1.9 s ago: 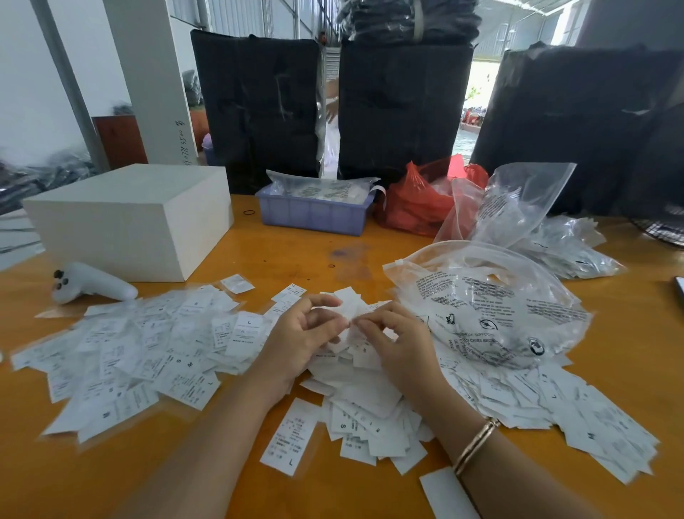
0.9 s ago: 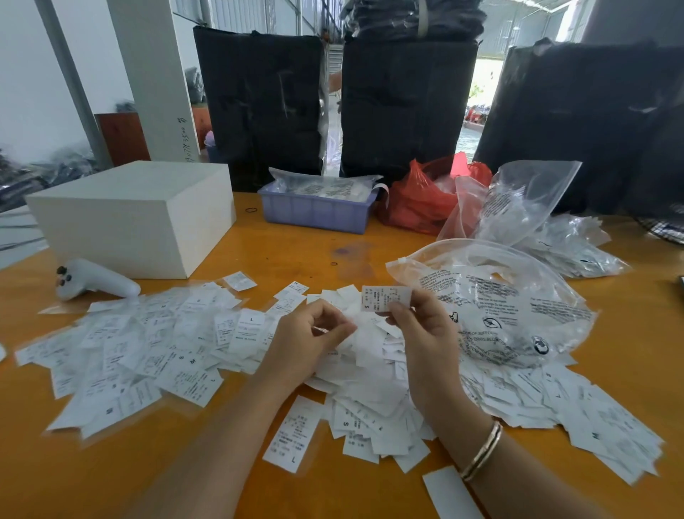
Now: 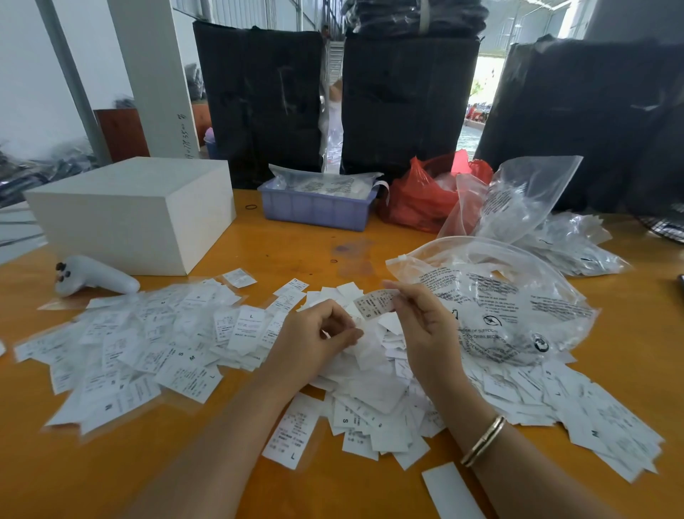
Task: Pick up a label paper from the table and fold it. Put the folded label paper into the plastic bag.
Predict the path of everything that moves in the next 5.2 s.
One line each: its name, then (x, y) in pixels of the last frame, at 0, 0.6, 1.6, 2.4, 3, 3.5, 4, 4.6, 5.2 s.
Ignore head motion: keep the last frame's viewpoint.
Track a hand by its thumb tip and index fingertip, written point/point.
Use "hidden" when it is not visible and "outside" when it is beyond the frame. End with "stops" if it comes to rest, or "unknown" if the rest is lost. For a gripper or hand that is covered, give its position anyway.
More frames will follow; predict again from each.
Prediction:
white printed label: hidden hidden hidden hidden hidden hidden hidden (370, 327) (378, 306)
small clear plastic sleeve: (362, 344) (362, 338) (363, 339) (293, 294) hidden hidden hidden hidden hidden
small clear plastic sleeve: hidden hidden hidden hidden hidden hidden (355, 333) (327, 309) (360, 335)
left hand: (363, 332)/(354, 329) (354, 313)/(356, 315) (358, 314)/(354, 315) (304, 285)/(308, 286) (283, 299)/(283, 294) (302, 301)/(308, 297) (348, 314)/(350, 321) (325, 297)/(324, 296) (357, 327)/(355, 313)
right hand: (392, 297)/(383, 283) (396, 300)/(383, 285) (392, 302)/(379, 288) (427, 263)/(412, 254) (464, 296)/(459, 301) (463, 258)/(450, 251) (357, 309)/(356, 294) (371, 323)/(356, 327) (384, 306)/(387, 293)

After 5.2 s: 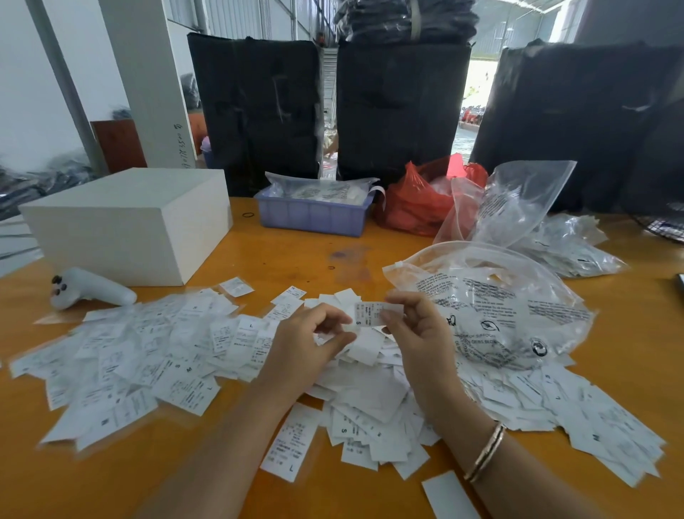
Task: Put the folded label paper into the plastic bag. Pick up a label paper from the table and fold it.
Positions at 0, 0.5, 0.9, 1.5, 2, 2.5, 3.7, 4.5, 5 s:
white printed label: (375, 314) (374, 308) (361, 319) (356, 326) hidden hidden hidden hidden hidden
small clear plastic sleeve: (358, 342) (360, 343) (362, 342) (356, 336) (301, 314) hidden hidden hidden hidden
left hand: (354, 334)/(352, 321) (356, 337)/(357, 325) (354, 340)/(353, 328) (354, 321)/(350, 322) (316, 301)/(316, 301) (280, 313)/(271, 292) (326, 315)/(329, 311) (331, 310)/(329, 303) (349, 314)/(340, 288)
right hand: (382, 312)/(384, 300) (381, 309)/(386, 301) (374, 317)/(371, 313) (367, 323)/(364, 319) (377, 307)/(356, 282) (458, 298)/(465, 307) (358, 357)/(349, 324) (375, 325)/(359, 317) (370, 322)/(365, 327)

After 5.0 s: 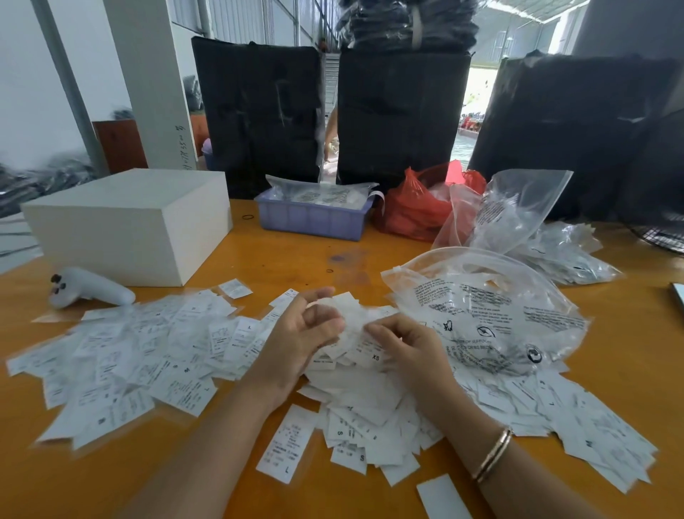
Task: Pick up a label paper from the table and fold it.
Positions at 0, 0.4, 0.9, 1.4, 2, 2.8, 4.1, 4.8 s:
white printed label: (374, 319) (383, 314) (379, 316) (375, 317) (376, 315) (387, 312) (383, 333) (368, 339)
small clear plastic sleeve: (337, 324) (342, 326) (338, 327) (342, 330) (343, 332) (341, 331) (339, 334) (350, 337)
left hand: (346, 317)/(338, 291) (343, 314)/(346, 319) (338, 311)/(340, 323) (343, 314)/(346, 326) (344, 316)/(350, 325) (340, 311)/(351, 321) (343, 316)/(341, 317) (353, 333)/(357, 321)
right hand: (367, 325)/(363, 330) (381, 320)/(380, 299) (381, 316)/(387, 315) (380, 319)/(385, 316) (380, 318)/(385, 315) (391, 314)/(399, 303) (378, 323)/(380, 310) (370, 323)/(358, 315)

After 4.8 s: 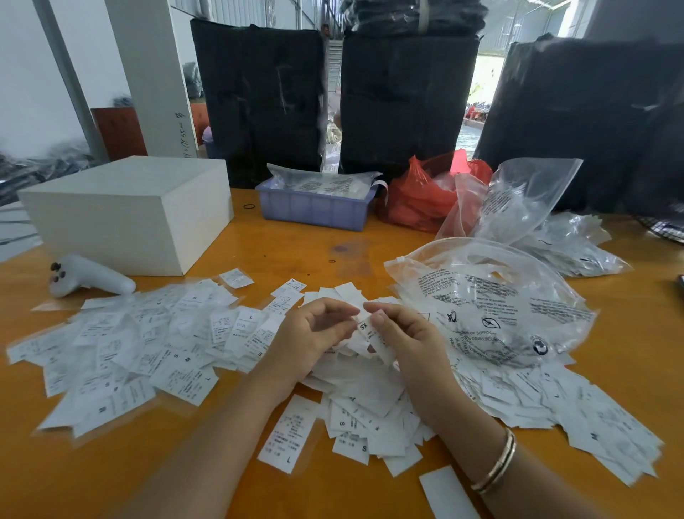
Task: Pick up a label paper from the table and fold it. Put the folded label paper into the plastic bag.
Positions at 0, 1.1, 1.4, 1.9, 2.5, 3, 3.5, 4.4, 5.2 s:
white printed label: (371, 330) (374, 321) (368, 320) (359, 324) (356, 317) (335, 329) (284, 301) hidden hidden
small clear plastic sleeve: (353, 327) (354, 333) (356, 333) (353, 332) (351, 324) (338, 329) (284, 301) hidden hidden
left hand: (355, 323)/(360, 311) (354, 315)/(358, 316) (359, 317)/(359, 316) (359, 319)/(358, 317) (357, 318)/(358, 310) (362, 325)/(359, 308) (296, 300)/(290, 285) (312, 314)/(314, 302) (353, 310)/(352, 318)
right hand: (373, 314)/(361, 305) (372, 315)/(374, 300) (368, 318)/(369, 304) (354, 325)/(358, 300) (362, 324)/(367, 309) (363, 328)/(356, 324) (451, 255)/(431, 242) (462, 300)/(456, 270) (353, 319)/(352, 288)

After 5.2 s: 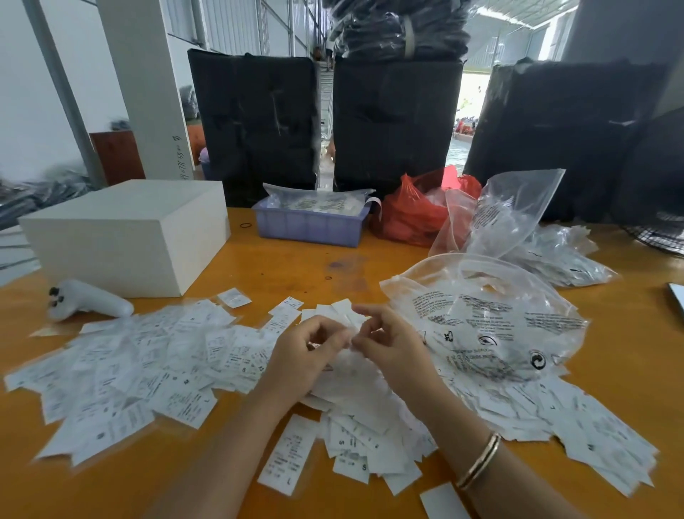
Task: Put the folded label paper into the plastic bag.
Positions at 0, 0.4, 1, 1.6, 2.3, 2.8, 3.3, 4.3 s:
white printed label: hidden hidden hidden hidden hidden (373, 327) (369, 327) (347, 329)
small clear plastic sleeve: (348, 353) (336, 336) (312, 315) (316, 311) (313, 317) (305, 319) (312, 326) (324, 329)
left hand: (349, 327)/(349, 336) (324, 316)/(337, 316) (306, 314)/(315, 313) (307, 312)/(316, 313) (322, 317)/(314, 303) (319, 318)/(312, 298) (319, 314)/(312, 297) (340, 327)/(333, 303)
right hand: (350, 336)/(348, 306) (346, 351)/(348, 305) (351, 338)/(349, 330) (364, 352)/(369, 363) (385, 331)/(381, 308) (375, 328)/(363, 338) (363, 333)/(357, 330) (358, 332)/(344, 324)

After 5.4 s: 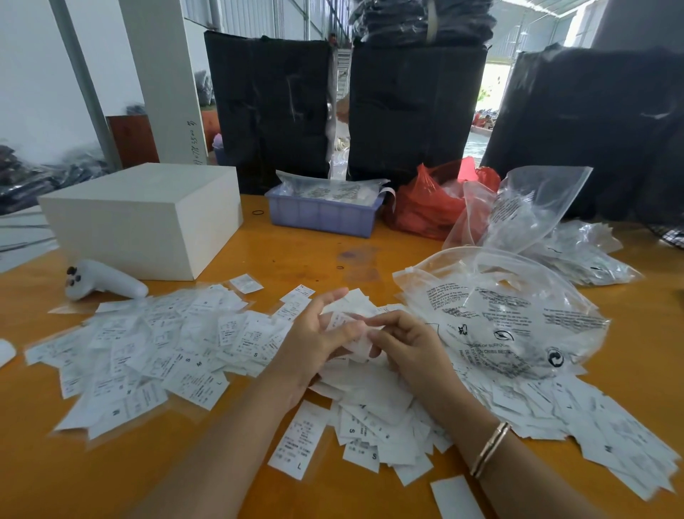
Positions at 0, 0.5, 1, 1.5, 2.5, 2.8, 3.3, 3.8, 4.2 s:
white printed label: (348, 330) (291, 312) hidden hidden hidden hidden hidden hidden hidden
white printed label: hidden hidden hidden hidden (386, 310) (378, 303) (391, 301) (377, 308) (370, 324)
small clear plastic sleeve: (345, 330) (291, 312) hidden hidden hidden hidden hidden hidden hidden
small clear plastic sleeve: hidden hidden (368, 319) (344, 300) (320, 302) (320, 301) (328, 300) (333, 303) (334, 303)
left hand: (366, 322)/(351, 288) (291, 296)/(281, 269) (352, 315)/(356, 307) (325, 310)/(331, 306) (322, 300)/(317, 287) (328, 305)/(322, 288) (339, 310)/(333, 298) (345, 312)/(339, 298) (355, 318)/(355, 305)
right hand: (368, 330)/(365, 321) (398, 334)/(387, 293) (385, 323)/(387, 302) (373, 328)/(360, 309) (384, 323)/(377, 322) (391, 317)/(379, 300) (398, 307)/(398, 308) (382, 314)/(386, 316) (373, 322)/(367, 306)

